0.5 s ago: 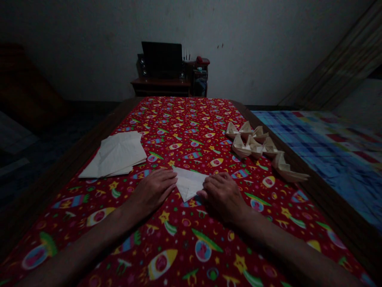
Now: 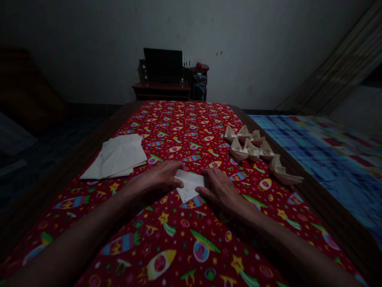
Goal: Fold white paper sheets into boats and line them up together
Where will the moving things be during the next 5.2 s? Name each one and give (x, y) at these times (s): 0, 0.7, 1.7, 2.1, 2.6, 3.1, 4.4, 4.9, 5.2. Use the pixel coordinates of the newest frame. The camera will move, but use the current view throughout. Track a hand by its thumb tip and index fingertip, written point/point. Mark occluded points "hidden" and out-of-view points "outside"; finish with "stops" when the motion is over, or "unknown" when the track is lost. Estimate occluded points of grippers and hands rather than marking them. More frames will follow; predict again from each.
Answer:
folded white paper sheet: (190, 184) (191, 179) (191, 181) (196, 180) (190, 176) (191, 181) (177, 177) (186, 184) (186, 188)
left hand: (180, 183)/(182, 175) (173, 182)/(182, 180) (178, 182)/(172, 187) (181, 188)/(195, 181) (197, 208)/(199, 187) (172, 206)/(178, 188) (180, 182)/(185, 187) (175, 183)/(186, 170) (176, 187)/(186, 179)
right hand: (200, 189)/(202, 178) (203, 180)/(203, 182) (206, 181)/(210, 186) (206, 181)/(211, 185) (205, 189)/(196, 181) (214, 203)/(202, 190) (190, 186)/(188, 186) (197, 180)/(196, 178) (198, 185)/(195, 184)

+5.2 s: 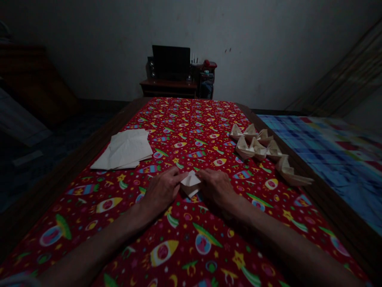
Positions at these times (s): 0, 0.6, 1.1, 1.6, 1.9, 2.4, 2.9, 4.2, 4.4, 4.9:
left hand: (180, 181)/(191, 174) (184, 187)/(191, 182) (185, 190)/(189, 187) (183, 186)/(184, 188) (184, 184)/(182, 189) (183, 179)/(179, 185) (182, 180)/(184, 175) (186, 185)/(182, 183) (188, 182)/(181, 184) (187, 169)/(187, 170)
right hand: (202, 181)/(199, 179) (198, 195)/(198, 189) (196, 198)/(196, 197) (199, 188)/(201, 191) (201, 190)/(202, 194) (202, 184)/(205, 188) (203, 183)/(203, 184) (211, 199)/(202, 189) (202, 195)/(201, 191) (196, 175)/(196, 183)

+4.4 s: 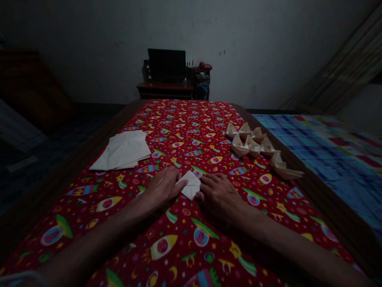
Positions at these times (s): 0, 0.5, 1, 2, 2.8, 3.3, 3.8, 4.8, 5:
folded white paper sheet: (190, 185) (193, 175) (188, 181) (188, 181) (184, 178) (184, 179) (187, 178) (181, 179) (182, 180)
left hand: (185, 180)/(179, 182) (184, 167)/(184, 168) (182, 179)/(186, 166) (183, 193)/(186, 189) (180, 184)/(178, 189) (178, 183)/(178, 187) (185, 192)/(191, 178) (173, 202)/(183, 189) (170, 202)/(180, 192)
right hand: (199, 192)/(199, 189) (193, 172)/(193, 180) (196, 176)/(195, 172) (201, 191)/(195, 189) (192, 174)/(196, 178) (189, 174)/(194, 175) (189, 172)/(193, 173) (197, 192)/(182, 182) (198, 188)/(188, 180)

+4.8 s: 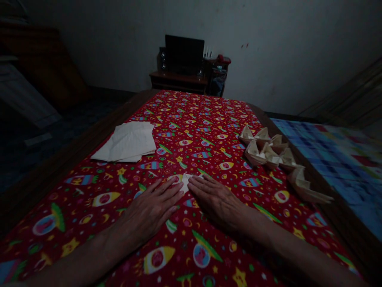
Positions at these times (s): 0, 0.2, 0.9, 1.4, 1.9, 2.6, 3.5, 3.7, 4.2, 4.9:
folded white paper sheet: (186, 183) (187, 184) (185, 177) (189, 173) (191, 180) (193, 182) (195, 188) (195, 187) (193, 187) (195, 193)
left hand: (174, 207)/(187, 195) (170, 207)/(182, 197) (185, 182)/(185, 174) (190, 178)/(188, 159) (187, 183)/(197, 168) (183, 185)/(196, 177) (186, 205)/(194, 202) (186, 208)/(196, 205) (189, 183)/(192, 178) (192, 192)/(196, 193)
right hand: (202, 201)/(187, 187) (203, 196)/(193, 185) (197, 186)/(193, 182) (197, 179)/(196, 180) (194, 185)/(196, 181) (197, 186)/(197, 182) (201, 200)/(195, 194) (200, 200)/(196, 195) (200, 189)/(199, 186) (201, 189)/(199, 189)

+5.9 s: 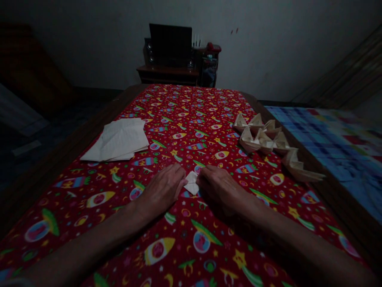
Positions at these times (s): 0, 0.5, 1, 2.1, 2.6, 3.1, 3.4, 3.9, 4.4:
folded white paper sheet: (192, 183) (192, 182) (192, 182) (187, 176) (184, 176) (185, 176) (183, 175) (183, 180) (181, 187)
left hand: (185, 180)/(184, 184) (189, 180)/(182, 179) (187, 184)/(182, 181) (185, 180)/(184, 180) (180, 174)/(173, 177) (175, 174)/(171, 173) (176, 165)/(177, 171) (180, 170)/(181, 171) (176, 184)/(174, 183)
right hand: (202, 179)/(205, 185) (197, 180)/(203, 182) (202, 183)/(204, 185) (193, 179)/(193, 181) (191, 174)/(197, 177) (192, 175)/(197, 173) (190, 167)/(190, 169) (189, 174)/(187, 173) (186, 187)/(187, 180)

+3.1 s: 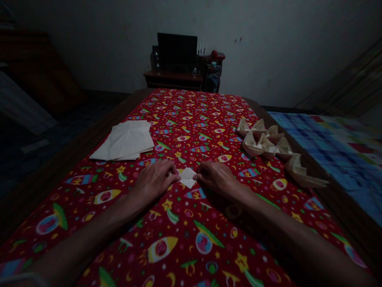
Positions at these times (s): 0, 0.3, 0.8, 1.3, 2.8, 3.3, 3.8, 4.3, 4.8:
folded white paper sheet: (188, 178) (186, 177) (186, 181) (184, 189) (185, 186) (188, 169) (192, 176) (198, 176) (196, 177)
left hand: (179, 176)/(175, 175) (180, 167)/(180, 173) (184, 171)/(184, 173) (180, 185)/(177, 184) (183, 174)/(183, 178) (170, 158)/(170, 163) (173, 171)/(179, 166) (195, 197)/(202, 178) (185, 195)/(194, 179)
right hand: (195, 177)/(200, 176) (194, 169)/(193, 171) (192, 176)/(190, 175) (189, 188)/(190, 181) (194, 177)/(196, 182) (209, 166)/(208, 170) (213, 174)/(213, 175) (213, 175)/(213, 176) (207, 193)/(201, 180)

